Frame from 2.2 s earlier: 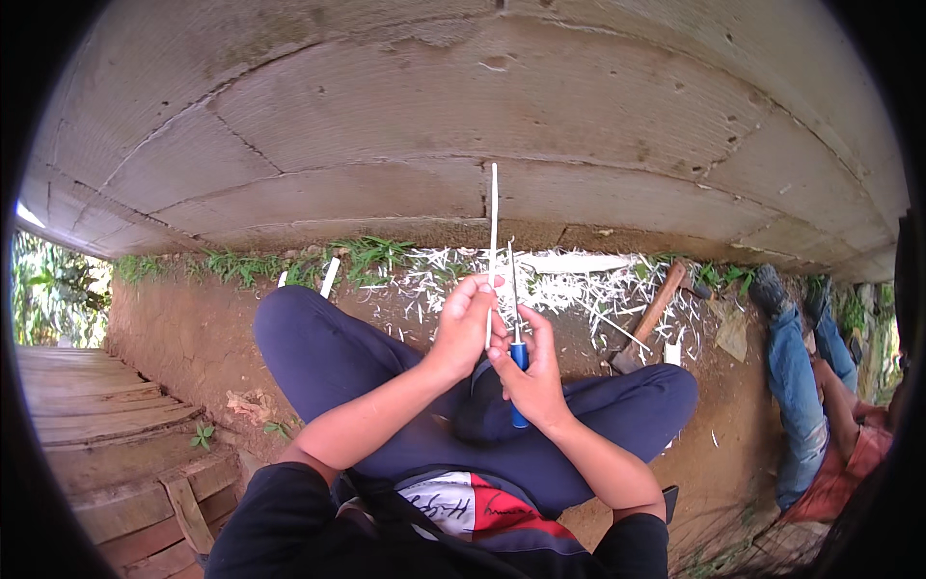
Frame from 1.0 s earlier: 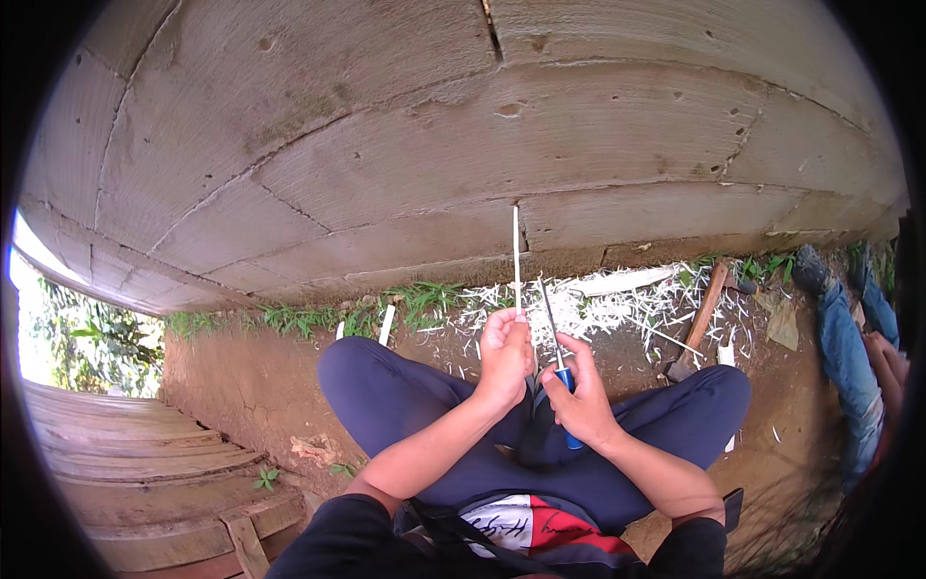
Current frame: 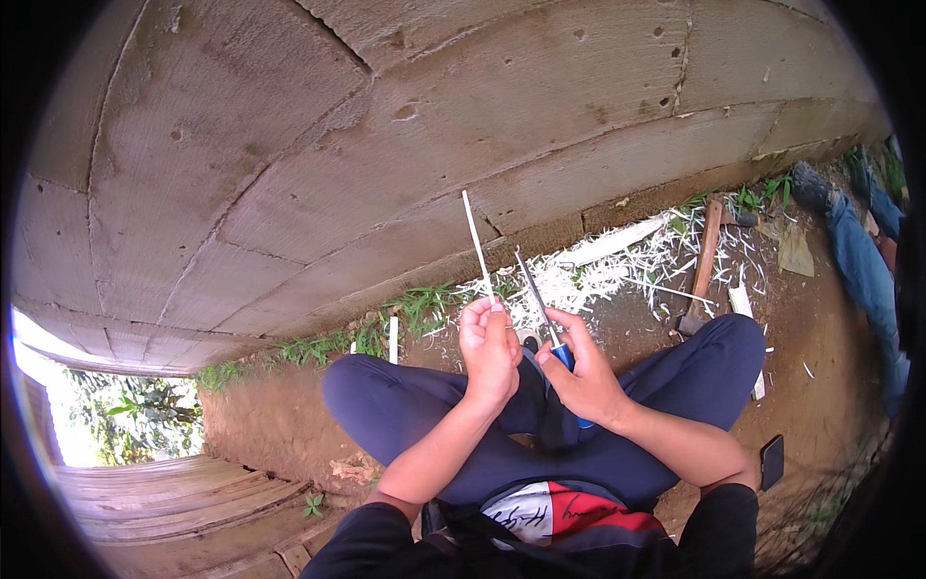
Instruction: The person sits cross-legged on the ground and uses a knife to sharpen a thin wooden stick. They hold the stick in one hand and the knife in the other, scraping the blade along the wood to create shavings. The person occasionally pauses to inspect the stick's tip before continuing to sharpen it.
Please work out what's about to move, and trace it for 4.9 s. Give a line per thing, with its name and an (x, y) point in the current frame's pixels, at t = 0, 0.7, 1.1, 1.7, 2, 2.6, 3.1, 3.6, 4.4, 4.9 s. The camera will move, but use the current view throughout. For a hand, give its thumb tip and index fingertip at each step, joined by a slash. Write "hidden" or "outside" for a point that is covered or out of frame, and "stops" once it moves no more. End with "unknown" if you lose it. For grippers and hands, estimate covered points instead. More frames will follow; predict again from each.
thin pale wooden stick: (485, 271) (480, 271) (484, 275) (485, 281) (482, 283) (491, 262) (487, 269) (484, 264) (514, 268) (494, 267)
blue-handled carving knife (chisel): (556, 342) (555, 335) (558, 339) (557, 336) (602, 280) (589, 299) (551, 377) (541, 380) (547, 364) (546, 363)
left hand: (495, 305)/(496, 305) (494, 306)/(494, 302) (490, 302)/(496, 297) (485, 304)/(496, 290) (480, 306)/(495, 289) (492, 297)/(494, 274) (485, 304)/(484, 284) (478, 308)/(481, 291) (511, 332)/(514, 316) (488, 309)/(491, 295)
right hand: (543, 357)/(548, 318) (546, 353)/(550, 314) (547, 355)/(552, 313) (557, 353)/(551, 308) (626, 273)/(602, 253) (593, 319)/(588, 276) (558, 400)/(553, 356) (550, 403)/(539, 365) (550, 391)/(551, 352) (557, 388)/(555, 349)

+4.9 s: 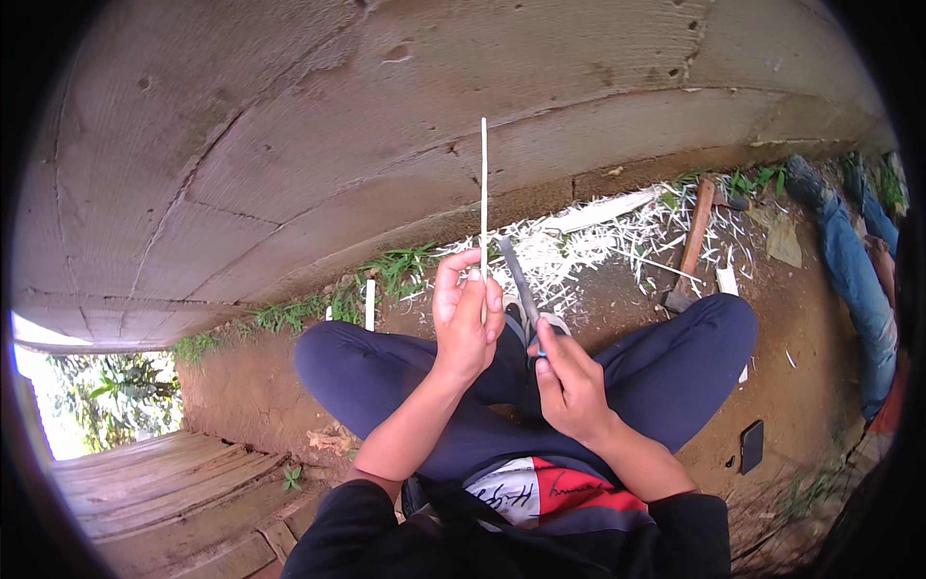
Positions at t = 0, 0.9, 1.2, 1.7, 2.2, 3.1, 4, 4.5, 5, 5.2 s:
thin pale wooden stick: (483, 226) (497, 226) (470, 222) (468, 220) (469, 224) (530, 256) (471, 217) stops
blue-handled carving knife (chisel): (537, 331) (527, 336) (521, 347) (519, 351) (520, 348) (548, 311) (528, 346) (524, 353) stops
left hand: (476, 272)/(480, 256) (479, 283)/(486, 267) (457, 271)/(463, 254) (456, 270)/(462, 253) (461, 273)/(467, 256) (508, 305)/(517, 289) (453, 270)/(455, 253) (464, 266)/(467, 245) stops
right hand: (548, 359)/(547, 317) (536, 366)/(529, 324) (530, 376)/(520, 335) (529, 377)/(517, 336) (530, 373)/(520, 332) (546, 350)/(553, 306) (528, 373)/(530, 329) (529, 377)/(526, 335) stops

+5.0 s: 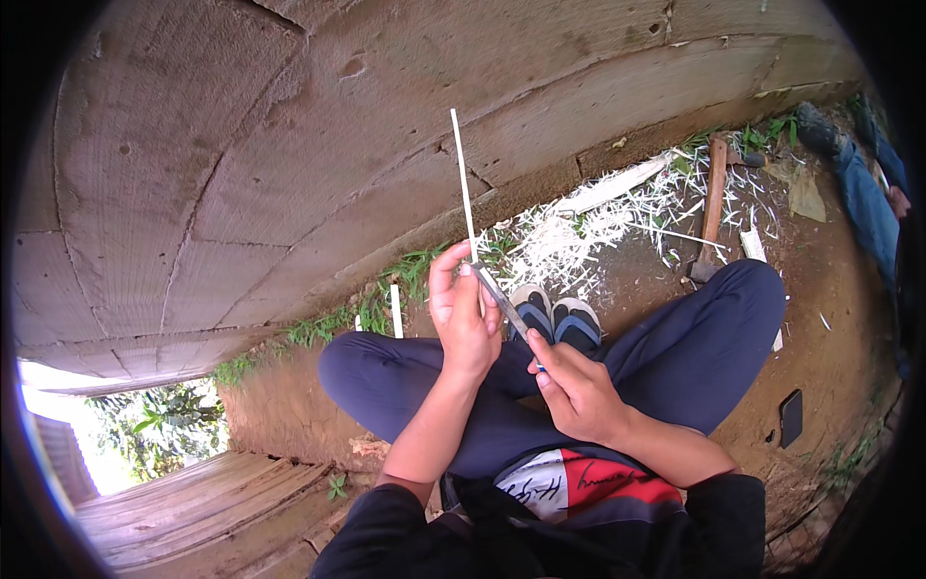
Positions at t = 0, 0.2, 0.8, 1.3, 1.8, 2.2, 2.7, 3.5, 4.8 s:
thin pale wooden stick: (469, 219) (465, 219) (478, 219) (481, 210) (501, 218) (484, 216) (473, 228) (528, 207) (585, 233)
blue-handled carving knife (chisel): (532, 347) (532, 348) (536, 346) (543, 340) (653, 267) (548, 319) (561, 333) (649, 183) (642, 192)
left hand: (466, 266)/(468, 245) (464, 268)/(466, 246) (478, 281)/(477, 258) (477, 286)/(475, 258) (491, 284)/(494, 263) (482, 277)/(488, 259) (473, 265)/(484, 251) (518, 282)/(512, 261) (544, 290)/(545, 271)
right hand: (545, 375)/(532, 332) (545, 375)/(532, 332) (541, 377)/(534, 334) (542, 362)/(536, 324) (637, 306)/(661, 258) (558, 350)/(554, 305) (562, 357)/(556, 318) (618, 202)/(617, 181) (611, 224)/(617, 202)

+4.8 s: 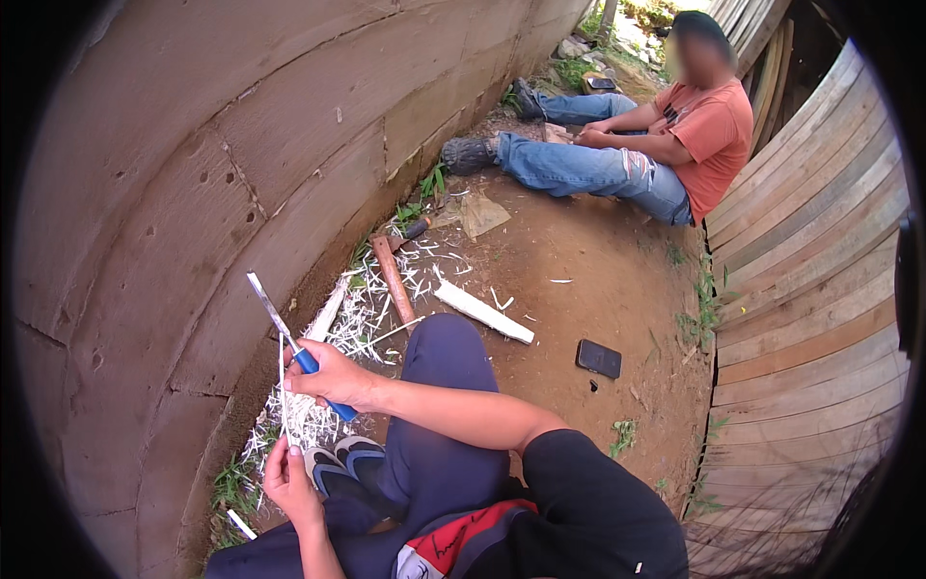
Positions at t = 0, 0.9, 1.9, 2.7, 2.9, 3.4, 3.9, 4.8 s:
thin pale wooden stick: (284, 398) (280, 396) (312, 397) (288, 410) (247, 442) (228, 462) (241, 445) (243, 444)
blue-handled carving knife (chisel): (295, 347) (309, 331) (330, 310) (319, 348) (302, 377) (293, 424) (293, 423) (294, 445)
left hand: (292, 452)/(285, 438) (289, 452)/(283, 438) (312, 451)/(304, 439) (278, 441)/(289, 426) (244, 451)/(248, 432) (228, 462)/(235, 455) (249, 452)/(237, 434) (250, 455)/(231, 432)
right hand: (285, 385)/(285, 365) (292, 348)/(295, 341) (315, 336)/(315, 320) (302, 371)/(303, 368) (298, 406)/(296, 401) (297, 443)/(295, 433) (299, 437)/(276, 407) (306, 459)/(272, 434)

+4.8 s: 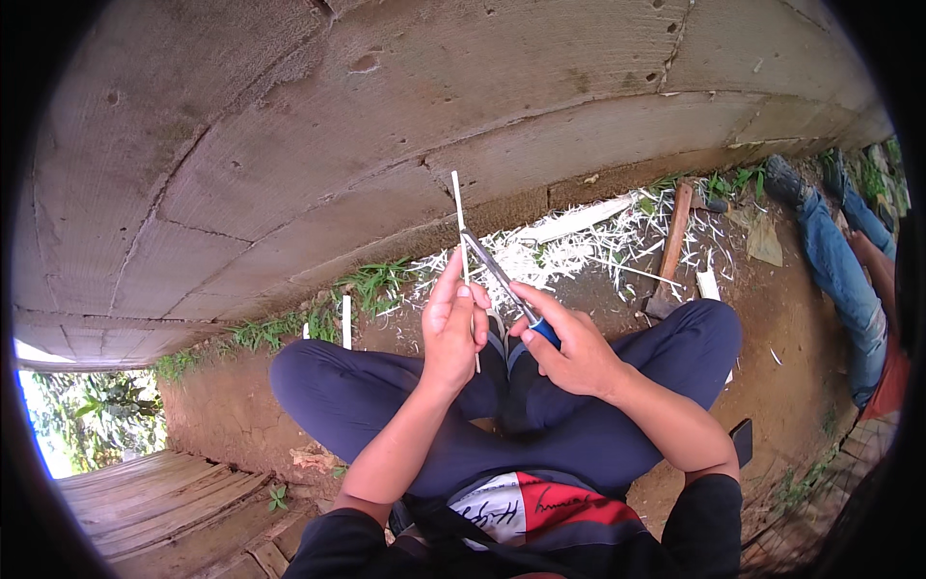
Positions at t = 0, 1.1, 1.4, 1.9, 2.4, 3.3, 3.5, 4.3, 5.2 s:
thin pale wooden stick: (466, 271) (461, 270) (464, 273) (460, 274) (458, 273) (474, 279) (519, 301) (466, 275) (498, 286)
blue-handled carving knife (chisel): (531, 314) (521, 309) (519, 308) (517, 312) (514, 317) (514, 316) (536, 274) (517, 301) (537, 287)
left hand: (466, 287)/(460, 250) (460, 287)/(458, 248) (461, 287)/(461, 250) (456, 281)/(462, 252) (455, 281)/(458, 251) (474, 293)/(469, 258) (510, 318)/(512, 284) (464, 287)/(460, 254) (496, 305)/(498, 268)
right hand: (531, 337)/(516, 286) (523, 336)/(509, 287) (524, 334)/(512, 284) (522, 337)/(508, 287) (520, 342)/(506, 292) (519, 346)/(510, 297) (535, 309)/(534, 258) (523, 330)/(514, 279) (536, 316)/(535, 263)

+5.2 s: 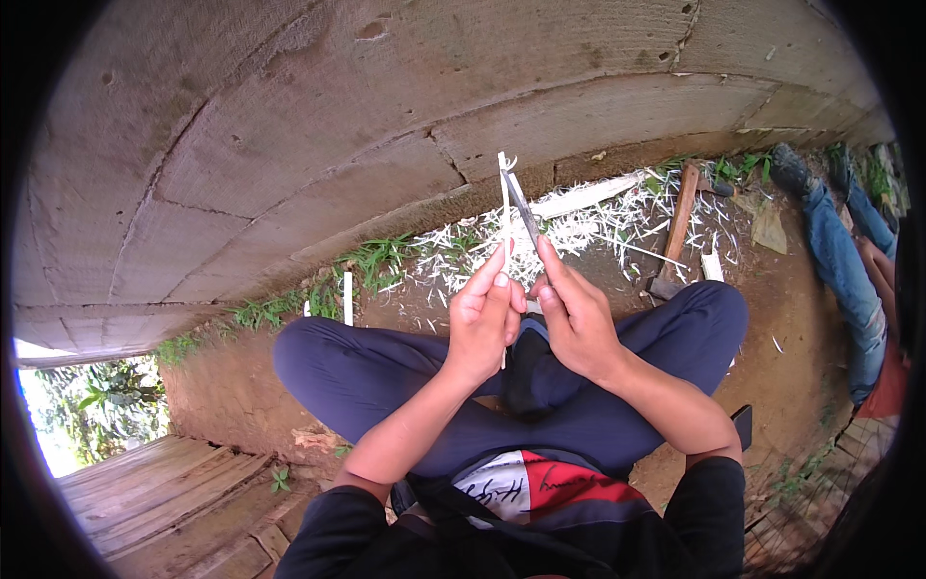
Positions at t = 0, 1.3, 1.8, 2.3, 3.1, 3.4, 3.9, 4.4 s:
thin pale wooden stick: (506, 261) (632, 245) (506, 283) (452, 264) (457, 263) (460, 268) (470, 272) (477, 276)
blue-handled carving knife (chisel): (547, 262) (720, 201) (586, 248) (519, 297) (510, 300) (512, 298) (521, 291) (527, 277)
left hand: (505, 281)/(506, 242) (518, 285)/(525, 289) (507, 275)/(510, 244) (448, 245)/(441, 214) (455, 252)/(441, 218) (456, 255)/(447, 219) (464, 260)/(456, 225) (478, 265)/(470, 229)
right hand: (546, 292)/(545, 238) (694, 197)/(723, 172) (575, 261)/(581, 215) (533, 323)/(512, 279) (520, 332)/(506, 284) (523, 333)/(506, 284) (527, 327)/(511, 276) (533, 311)/(518, 262)

